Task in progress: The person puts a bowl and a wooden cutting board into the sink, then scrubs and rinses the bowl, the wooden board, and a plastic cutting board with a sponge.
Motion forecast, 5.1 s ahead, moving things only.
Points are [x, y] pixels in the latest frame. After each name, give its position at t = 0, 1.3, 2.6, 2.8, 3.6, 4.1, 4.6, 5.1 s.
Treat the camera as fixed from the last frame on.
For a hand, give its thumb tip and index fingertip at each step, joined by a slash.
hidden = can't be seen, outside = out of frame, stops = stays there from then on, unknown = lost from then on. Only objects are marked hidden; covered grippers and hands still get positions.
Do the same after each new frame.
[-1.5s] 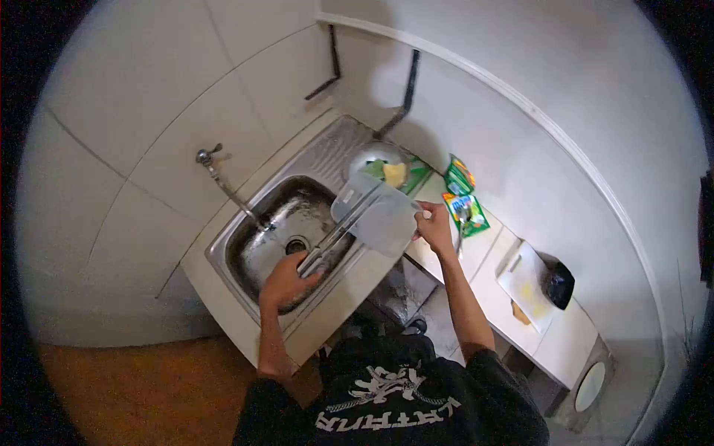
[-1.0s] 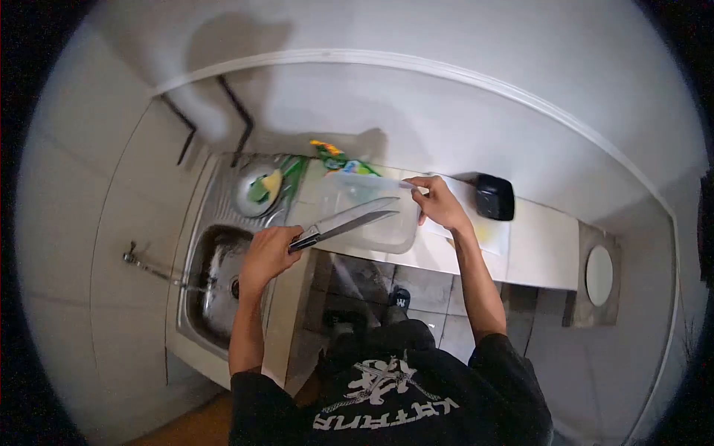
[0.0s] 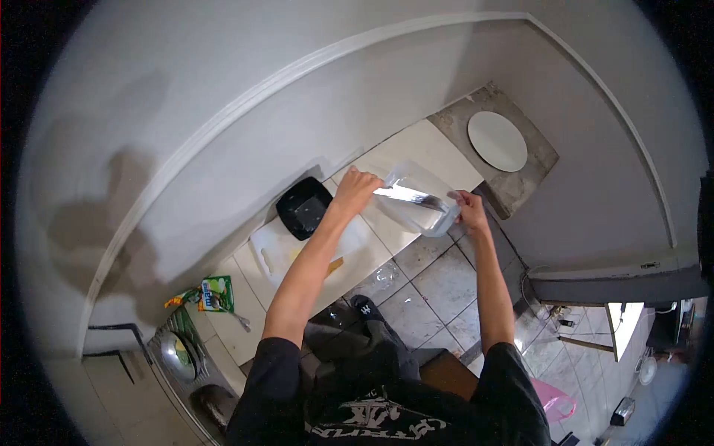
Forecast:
clear plastic container: [417, 200] [399, 176] [371, 180] stops
bunch of steel knives: [399, 194] [378, 175] [342, 182] stops
black square bowl: [303, 207] [303, 207] [303, 207] [304, 220] [281, 252] [262, 281] [258, 300] [239, 322]
white plastic cutting board: [303, 245] [303, 245] [303, 245] [309, 244] [308, 239] [307, 245] [294, 274] [272, 301]
left hand: [373, 191]/[382, 185] [354, 171]/[365, 156] [290, 236]/[285, 231] [287, 243]/[279, 237] [269, 271]/[265, 263] [257, 304]/[252, 297] [258, 323]/[258, 317] [239, 345]/[243, 330]
right hand: [456, 197]/[448, 196] [429, 175]/[434, 176] [404, 188]/[410, 177] [402, 186]/[408, 180] [350, 225]/[359, 226] [352, 237]/[353, 237] [330, 276]/[327, 270] [308, 299]/[302, 289]

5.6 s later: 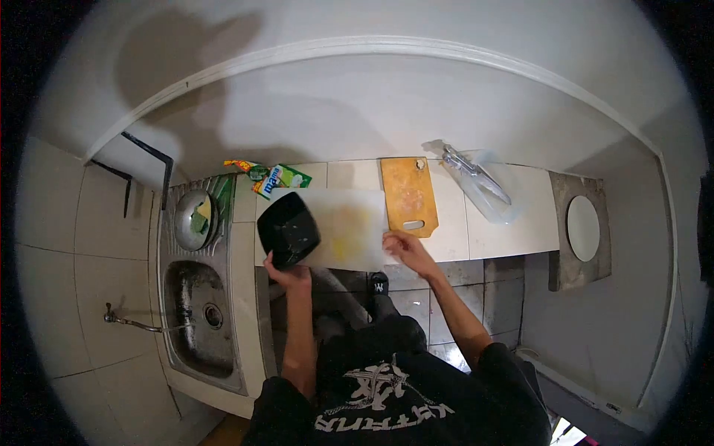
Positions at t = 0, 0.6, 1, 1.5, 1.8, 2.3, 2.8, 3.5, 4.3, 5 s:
clear plastic container: [485, 186] [485, 186] [485, 186] [485, 186] [485, 186] [485, 186] [485, 186] [485, 186] [488, 186] [404, 197]
black square bowl: [288, 230] [225, 279] [198, 340] [196, 349] [197, 335] [206, 335] [200, 341] stops
white plastic cutting board: [328, 229] [262, 264] [226, 320] [215, 331] [213, 326] [213, 320] [207, 322] [210, 310] stops
wooden cutting board: [408, 196] [397, 191] [261, 244] [166, 330] [169, 329] [185, 316] [200, 303] stops
metal spoon: [288, 213] [288, 213] [288, 213] [288, 213] [288, 213] [288, 213] [288, 213] [288, 213] [285, 204] [305, 203]
left hand: [270, 253]/[279, 239] [217, 308]/[223, 293] [199, 364]/[205, 351] [199, 369]/[201, 361] [201, 354]/[205, 347] [207, 349]/[216, 347] [200, 355]/[193, 354] [194, 275]/[204, 280] [303, 225]/[290, 213] [305, 225]/[304, 221]
right hand: [388, 243]/[386, 238] [392, 231]/[393, 218] [277, 263]/[286, 258] [170, 341]/[172, 331] [180, 345]/[176, 333] [203, 332]/[195, 325] [220, 321]/[212, 318] [286, 240]/[284, 234] [506, 217]/[517, 208] [438, 216]/[443, 199]

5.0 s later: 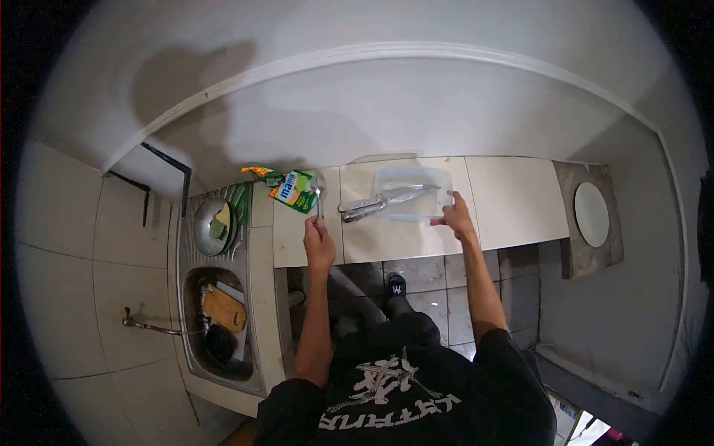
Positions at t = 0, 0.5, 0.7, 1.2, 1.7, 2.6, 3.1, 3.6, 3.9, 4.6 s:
clear plastic container: [413, 194] [370, 190] [369, 189] [364, 192] [328, 218] [175, 276] [179, 254] [176, 236] [179, 228] [179, 230]
bunch of steel knives: [386, 202] [386, 202] [346, 196] [169, 215] stops
metal spoon: [319, 203] [341, 197] [363, 204] [174, 230] stops
left hand: [320, 222]/[319, 219] [328, 207]/[330, 201] [339, 204]/[343, 195] [318, 216]/[313, 188] [270, 275]/[256, 269] [164, 302]/[161, 301] [177, 272]/[168, 271] [177, 258]/[170, 252] [175, 259]/[170, 256] [210, 347]/[219, 348]
right hand: [446, 209]/[449, 193] [398, 204]/[401, 200] [399, 199]/[398, 200] [395, 203]/[396, 202] [360, 227]/[364, 225] [195, 278]/[198, 276] [196, 266]/[205, 252] [181, 256]/[190, 249] [183, 244]/[190, 244] [204, 311]/[207, 312]

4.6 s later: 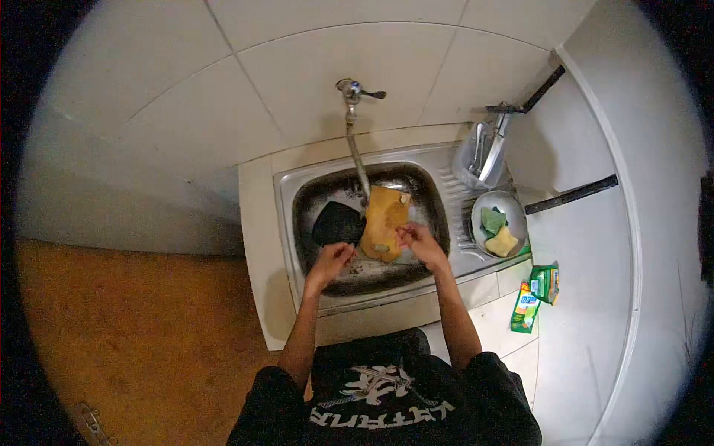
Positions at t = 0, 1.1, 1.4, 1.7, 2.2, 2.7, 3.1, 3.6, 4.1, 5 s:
black square bowl: [337, 226] [340, 228] [342, 229] [347, 222] [335, 214] [374, 218] [389, 214] [367, 210] [348, 207] [364, 245]
yellow sponge: [502, 242] [502, 242] [502, 242] [502, 242] [502, 242] [502, 242] [502, 242] [502, 242] [506, 241] [481, 229]
left hand: [353, 248]/[354, 258] [317, 240]/[312, 224] [318, 238]/[316, 225] [332, 228]/[326, 213] [338, 233]/[328, 206] [355, 210]/[356, 210] [364, 192]/[356, 194] [352, 207]/[347, 187] [345, 221]/[336, 199] [354, 246]/[344, 234]
right hand: [401, 231]/[398, 232] [361, 225]/[369, 216] [360, 233]/[363, 221] [357, 230]/[365, 224] [345, 197]/[347, 200] [392, 224]/[395, 198] [410, 220]/[419, 203] [391, 223]/[395, 213] [484, 231]/[492, 224] [488, 237]/[496, 224]

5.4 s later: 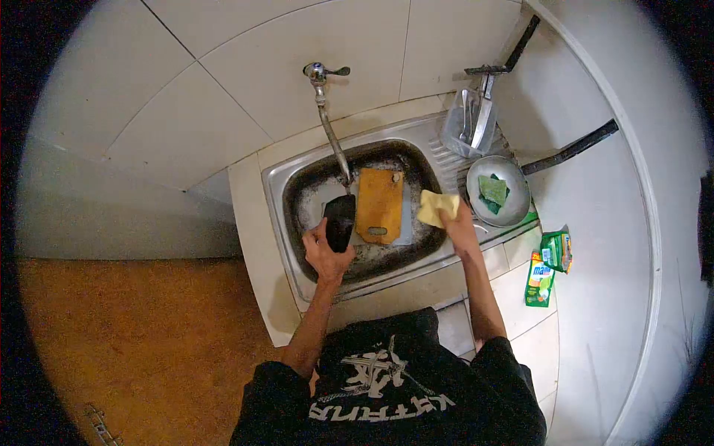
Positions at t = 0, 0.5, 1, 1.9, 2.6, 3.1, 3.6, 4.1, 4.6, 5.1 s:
black square bowl: [339, 223] [372, 229] [387, 233] [386, 223] [385, 220] [385, 221] [387, 226] [384, 219] [391, 225] [390, 223]
yellow sponge: [438, 209] [418, 216] [399, 212] [385, 234] [383, 239] [385, 231] [387, 225] [385, 215] [382, 214] [380, 228]
left hand: [342, 240]/[323, 217] [353, 224]/[347, 208] [369, 223]/[368, 212] [367, 209]/[366, 206] [363, 207]/[364, 196] [362, 207]/[363, 202] [362, 213]/[356, 209] [362, 202]/[365, 199] [367, 209]/[366, 207] [368, 206]/[369, 203]
right hand: [440, 210]/[443, 197] [420, 219]/[420, 203] [386, 203]/[388, 219] [395, 238]/[387, 222] [385, 232]/[387, 230] [385, 232]/[384, 223] [386, 225]/[390, 221] [388, 217]/[391, 211] [377, 220]/[377, 213] [372, 233]/[374, 226]

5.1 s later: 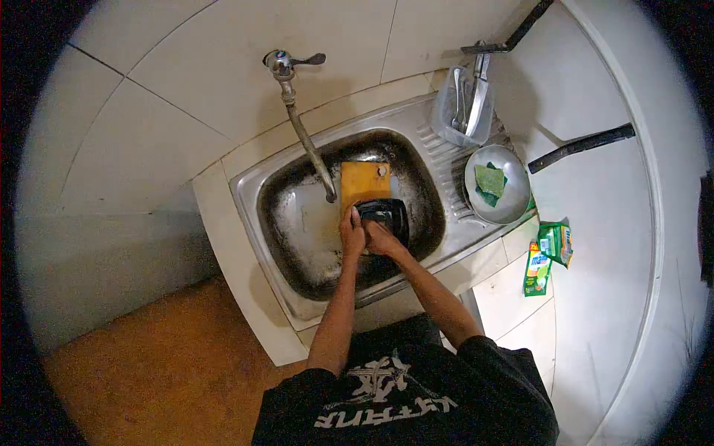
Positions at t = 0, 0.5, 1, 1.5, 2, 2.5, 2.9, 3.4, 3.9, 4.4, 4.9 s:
yellow sponge: [368, 226] [381, 228] [377, 224] [371, 225] [367, 213] [370, 210] [367, 241] [378, 226] [369, 260] [377, 259] [371, 267]
left hand: [355, 209]/[354, 204] [356, 208]/[358, 202] [356, 209]/[356, 203] [354, 212]/[355, 208] [357, 207]/[359, 203] [359, 218]/[355, 206] [350, 224]/[349, 209] [358, 234]/[356, 215] [348, 223]/[349, 208] [355, 221]/[359, 207] [356, 222]/[354, 206]
right hand: [361, 236]/[362, 227] [379, 231]/[383, 229] [378, 231]/[379, 227] [366, 229]/[370, 224] [364, 215]/[366, 214] [380, 210]/[380, 202] [364, 248]/[364, 229] [392, 230]/[387, 216] [371, 257]/[364, 243] [380, 264]/[370, 247] [384, 282]/[371, 264]

